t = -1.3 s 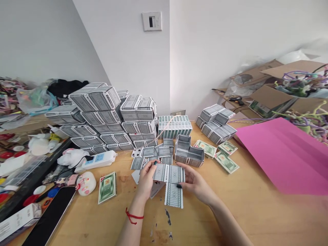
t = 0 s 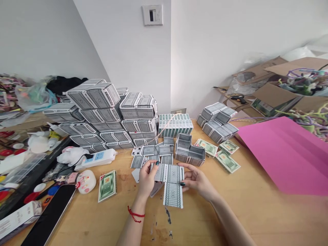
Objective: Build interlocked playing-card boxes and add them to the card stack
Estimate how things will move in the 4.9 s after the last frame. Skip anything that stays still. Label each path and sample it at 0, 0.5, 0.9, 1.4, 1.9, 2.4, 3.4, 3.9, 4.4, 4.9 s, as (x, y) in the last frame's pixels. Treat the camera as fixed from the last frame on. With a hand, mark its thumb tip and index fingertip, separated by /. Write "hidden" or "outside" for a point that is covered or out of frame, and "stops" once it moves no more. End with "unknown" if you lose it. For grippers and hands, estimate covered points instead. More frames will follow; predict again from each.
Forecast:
interlocked playing-card panel: (172, 181) (170, 182) (171, 184) (175, 179) (179, 184) (179, 182) (177, 185) (168, 174) (164, 180) (145, 165)
loose pile of face-up playing cards: (148, 180) (148, 180) (148, 180) (148, 180) (148, 180) (148, 180) (148, 180) (148, 180) (148, 180) (150, 187)
left hand: (157, 165)/(157, 164) (158, 166)/(158, 166) (160, 167)/(159, 167) (165, 170)/(166, 164) (174, 176)/(175, 172) (174, 175)/(174, 170) (172, 175)/(172, 175) (164, 167)/(163, 165) (161, 177)/(161, 176) (146, 162)/(147, 167)
right hand: (182, 184)/(178, 166) (179, 184)/(176, 167) (178, 185)/(175, 169) (184, 169)/(182, 170) (184, 170)/(186, 175) (185, 168)/(187, 174) (180, 174)/(177, 176) (181, 171)/(175, 169) (183, 172)/(180, 171) (156, 201)/(154, 180)

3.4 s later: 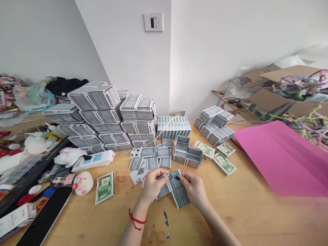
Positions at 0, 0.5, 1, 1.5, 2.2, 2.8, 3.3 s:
interlocked playing-card panel: (175, 187) (166, 175) (162, 181) (143, 167) (135, 166) (136, 165) (131, 164)
loose pile of face-up playing cards: (140, 175) (140, 175) (140, 175) (149, 188) (150, 189) (151, 186) (151, 184)
left hand: (170, 177)/(170, 176) (162, 169)/(161, 167) (159, 178)/(159, 177) (145, 163)/(145, 169) (143, 166)/(143, 169) (142, 167)/(144, 167) (138, 163)/(138, 164)
right hand: (177, 175)/(174, 177) (179, 172)/(173, 170) (181, 173)/(178, 173) (153, 203)/(151, 182) (155, 192)/(152, 185) (151, 197)/(151, 187) (151, 197)/(149, 186)

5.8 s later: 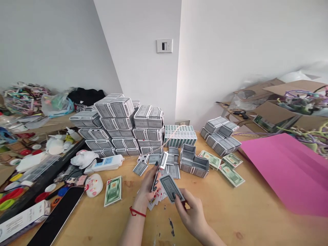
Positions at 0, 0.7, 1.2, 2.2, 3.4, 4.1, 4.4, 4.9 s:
interlocked playing-card panel: hidden (163, 171) (163, 173) (172, 174) (181, 169) (178, 168) (181, 170) (182, 170)
gray-backed playing card: (170, 187) (173, 192) (172, 193) (181, 190) (188, 180) (185, 180) (182, 182) (180, 181)
right hand: (176, 197)/(174, 199) (179, 193)/(185, 206) (176, 188)/(176, 196) (182, 190)/(185, 192) (188, 179)/(185, 178) (187, 179)/(185, 182) (183, 183)/(184, 190) (184, 179)/(182, 182)

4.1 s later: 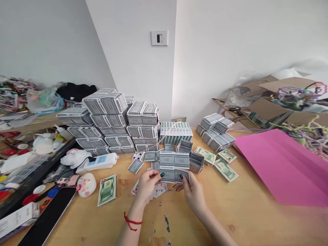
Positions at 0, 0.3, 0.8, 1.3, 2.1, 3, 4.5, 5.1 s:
gray-backed playing card: (180, 177) (178, 179) (175, 179) (174, 179) (174, 180) (172, 184) stops
left hand: (163, 175)/(162, 176) (166, 175)/(164, 177) (168, 176)/(165, 173) (170, 177)/(168, 178) (171, 174)/(174, 170) (171, 176)/(171, 167) (170, 174)/(172, 169) (178, 180)/(178, 173)
right hand: (182, 176)/(180, 179) (178, 180)/(179, 187) (179, 177)/(177, 179) (179, 176)/(178, 179) (180, 179)/(178, 173) (177, 182)/(172, 176) (175, 183)/(174, 183) (175, 185)/(174, 185)

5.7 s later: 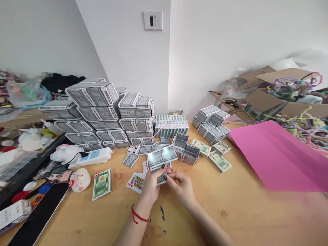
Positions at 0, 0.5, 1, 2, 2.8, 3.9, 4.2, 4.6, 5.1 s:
interlocked playing-card panel: (161, 162) (143, 156) (136, 156) (141, 159) (143, 157) (150, 165) (157, 168) (155, 168) (156, 172)
loose pile of face-up playing cards: (140, 181) (152, 182) (147, 187) (149, 182) (149, 187) (148, 204) stops
left hand: (165, 167)/(164, 166) (143, 161)/(142, 161) (138, 160)/(138, 158) (140, 159)/(143, 158) (143, 160)/(142, 157) (147, 163)/(142, 158) (151, 164)/(146, 163) (148, 164)/(146, 158) (150, 163)/(149, 160)
right hand: (167, 177)/(166, 182) (160, 187)/(157, 178) (149, 199)/(148, 179) (152, 192)/(148, 189) (139, 213)/(141, 193) (173, 169)/(172, 165) (174, 167)/(171, 163) (174, 169)/(171, 165) (177, 169)/(175, 166)

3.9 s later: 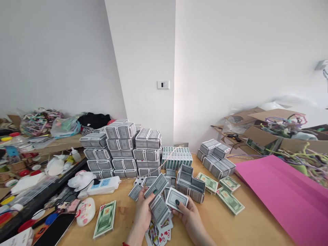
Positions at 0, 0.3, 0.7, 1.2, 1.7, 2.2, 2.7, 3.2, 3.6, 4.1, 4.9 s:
interlocked playing-card panel: (157, 197) (163, 200) (161, 201) (163, 207) (163, 206) (163, 208) (162, 208) (163, 207) (163, 208) (164, 209) (164, 213)
gray-backed playing card: (177, 200) (177, 197) (177, 201) (183, 199) (179, 201) (178, 201) (175, 205) (174, 206) (175, 208) stops
left hand: (155, 194)/(149, 188) (158, 195)/(154, 195) (156, 195)/(153, 188) (157, 195)/(156, 191) (156, 195)/(154, 192) (156, 195)/(155, 192) (155, 194)/(154, 189) (155, 194)/(155, 189) (156, 194)/(156, 189) (157, 194)/(157, 190) (157, 195)/(158, 192)
right hand: (180, 202)/(180, 199) (181, 200)/(178, 197) (181, 204)/(178, 200) (184, 202)/(182, 200) (181, 203)/(179, 207) (180, 203)/(178, 209) (178, 205)/(178, 214) (177, 206)/(179, 217) (176, 206)/(178, 220) (177, 206)/(180, 218) (178, 205)/(183, 216)

